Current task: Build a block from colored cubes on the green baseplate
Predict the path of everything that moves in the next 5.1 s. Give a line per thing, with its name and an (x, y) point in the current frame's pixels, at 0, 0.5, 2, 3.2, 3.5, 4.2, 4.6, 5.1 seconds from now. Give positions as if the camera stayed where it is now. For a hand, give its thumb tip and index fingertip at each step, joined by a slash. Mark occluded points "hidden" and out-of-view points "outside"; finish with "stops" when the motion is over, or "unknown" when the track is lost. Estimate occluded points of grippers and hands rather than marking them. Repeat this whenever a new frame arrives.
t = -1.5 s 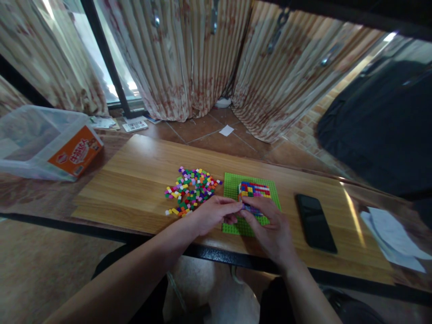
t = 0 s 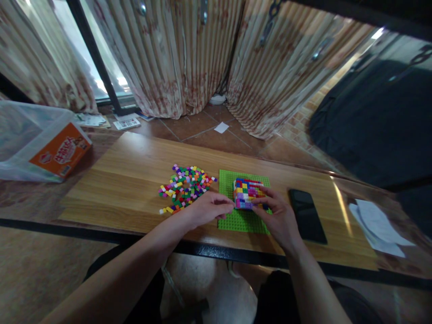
yellow cube: hidden hidden hidden (207, 187) (219, 193) (255, 197) (253, 198) hidden
left hand: (235, 208)/(237, 211) (233, 207)/(236, 208) (173, 180)/(178, 182) (203, 189)/(207, 192) (217, 196)/(220, 194) (220, 198)/(225, 195) stops
right hand: (253, 205)/(252, 202) (256, 204)/(255, 201) (191, 212)/(184, 212) (213, 195)/(212, 187) (224, 196)/(219, 193) (258, 199)/(255, 197) (255, 198)/(254, 198) (258, 197)/(257, 195)

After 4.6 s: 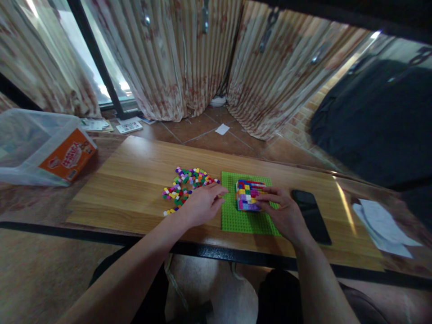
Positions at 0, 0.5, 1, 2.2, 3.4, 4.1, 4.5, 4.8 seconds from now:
left hand: (222, 200)/(226, 199) (221, 201)/(225, 199) (220, 200)/(224, 199) (212, 186)/(216, 186) (170, 174)/(175, 174) (174, 184)/(179, 191) (175, 184)/(182, 187) (184, 186)/(185, 185)
right hand: (257, 199)/(256, 200) (260, 198)/(259, 196) (255, 197)/(257, 196) (268, 190)/(264, 192) (215, 204)/(212, 199) (206, 204)/(201, 198) (205, 205)/(200, 201) (204, 206)/(200, 202)

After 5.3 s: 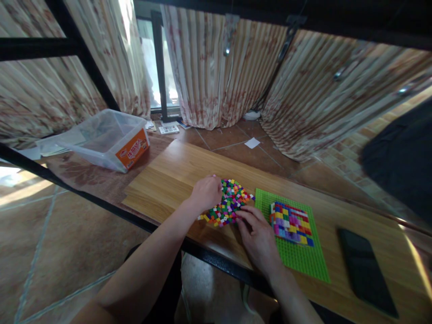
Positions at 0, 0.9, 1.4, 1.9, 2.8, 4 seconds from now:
light green cube: hidden (255, 206) (261, 219) (308, 222) (287, 223) hidden
left hand: (219, 191)/(221, 191) (253, 207)/(253, 208) (265, 221)/(261, 220) (266, 218)/(267, 212) (262, 221)/(265, 219) (259, 217)/(262, 214)
right hand: (239, 219)/(234, 214) (260, 216)/(256, 206) (264, 224)/(256, 214) (311, 226)/(306, 219) (292, 229)/(283, 224) (290, 221)/(294, 212)

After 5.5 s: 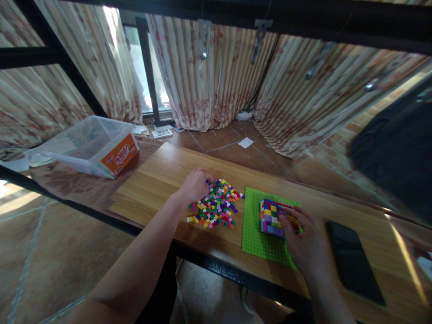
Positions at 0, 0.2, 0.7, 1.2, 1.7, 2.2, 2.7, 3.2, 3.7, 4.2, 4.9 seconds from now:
pale lilac cube: hidden hidden hidden hidden hidden hidden (247, 213) (258, 212) (249, 215) (239, 215) (234, 216)
left hand: (206, 186)/(213, 185) (209, 190)/(216, 190) (208, 190)/(214, 190) (209, 187)/(210, 188) (208, 198)/(209, 197) (213, 194)/(212, 193) (252, 208)/(249, 206) (257, 212)/(254, 211) (251, 209)/(246, 219) (211, 179)/(214, 182) (214, 198)/(213, 199)
right hand: (282, 216)/(282, 210) (281, 216)/(282, 210) (280, 217)/(280, 213) (283, 216)/(281, 211) (279, 215)/(274, 210) (300, 213)/(294, 210) (255, 225)/(257, 212) (257, 217)/(251, 207) (251, 214)/(248, 212) (238, 216)/(236, 214) (237, 217)/(232, 215)

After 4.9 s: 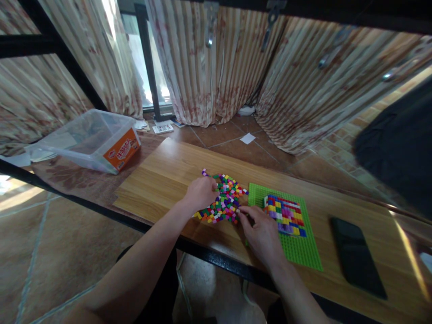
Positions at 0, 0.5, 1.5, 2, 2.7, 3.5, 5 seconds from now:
pale lilac cube: (238, 212) (239, 209) (242, 205) (242, 203) (288, 222) (286, 224) hidden
left hand: (218, 194)/(216, 194) (230, 191)/(225, 197) (246, 192)/(237, 197) (249, 197)/(239, 202) (261, 211)/(259, 218) (279, 243)/(287, 232) (261, 198)/(276, 215)
right hand: (241, 213)/(236, 211) (244, 209)/(239, 206) (247, 205)/(244, 202) (248, 207)/(241, 202) (290, 227)/(285, 219) (290, 229)/(286, 220) (263, 227)/(259, 221)

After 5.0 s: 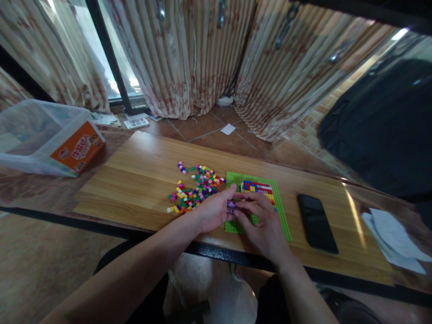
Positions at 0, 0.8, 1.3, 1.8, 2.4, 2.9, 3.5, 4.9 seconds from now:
purple cube: (232, 204) (239, 202) (242, 202) (242, 200) (256, 205) (255, 207) hidden hidden
purple cube: (230, 211) hidden hidden (228, 209) hidden hidden hidden (239, 204)
left hand: (235, 185)/(248, 199) (243, 194)/(244, 204) (243, 198)/(237, 210) (244, 197)/(237, 210) (243, 204)/(246, 213) (250, 216)/(258, 214) (250, 218)/(260, 213) (244, 195)/(247, 207)
right hand: (237, 212)/(234, 206) (242, 206)/(241, 205) (241, 208)/(242, 201) (244, 206)/(243, 198) (259, 209)/(255, 203) (257, 212)/(254, 202) (257, 206)/(259, 200) (241, 208)/(239, 206)

